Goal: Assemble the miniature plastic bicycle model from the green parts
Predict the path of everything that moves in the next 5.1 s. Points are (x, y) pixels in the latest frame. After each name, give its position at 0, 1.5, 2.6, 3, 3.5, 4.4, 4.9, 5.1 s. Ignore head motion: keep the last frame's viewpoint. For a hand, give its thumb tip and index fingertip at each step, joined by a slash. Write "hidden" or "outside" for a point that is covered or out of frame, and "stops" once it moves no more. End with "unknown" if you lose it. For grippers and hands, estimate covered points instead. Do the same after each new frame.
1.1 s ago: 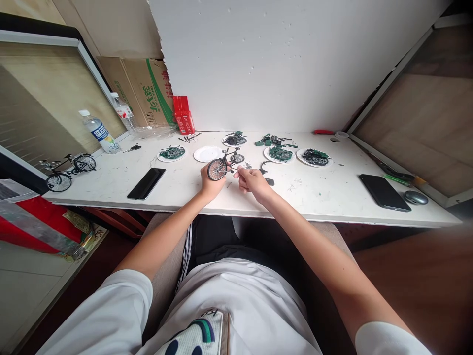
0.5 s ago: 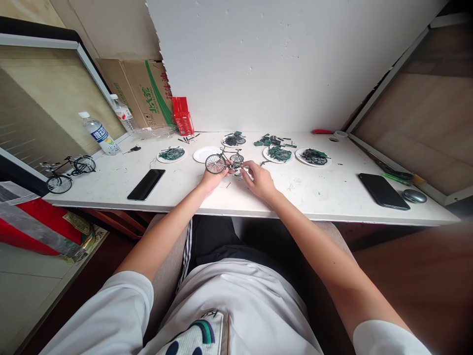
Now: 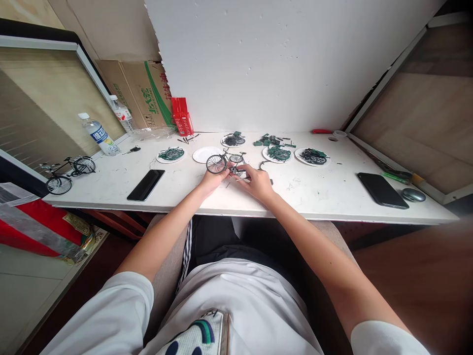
left hand: (233, 169)/(233, 162) (233, 169)/(232, 163) (233, 171)/(233, 170) stops

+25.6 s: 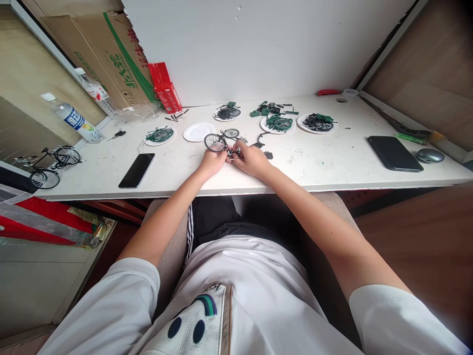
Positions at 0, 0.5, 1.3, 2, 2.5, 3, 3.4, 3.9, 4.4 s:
left hand: (229, 149)/(231, 150) (228, 150)/(231, 150) (228, 150)/(231, 150) (225, 148)/(228, 148) (225, 148)/(228, 147) (226, 147)/(228, 147) (224, 147)/(227, 146) (225, 145)/(226, 145) (222, 141)/(224, 141)
right hand: (235, 156)/(234, 151) (235, 156)/(233, 151) (235, 157)/(234, 151) (235, 151)/(233, 151) (232, 148)/(234, 148) (238, 142)/(238, 147) (239, 151)/(236, 143) (236, 148)/(235, 144) (235, 147)/(237, 147)

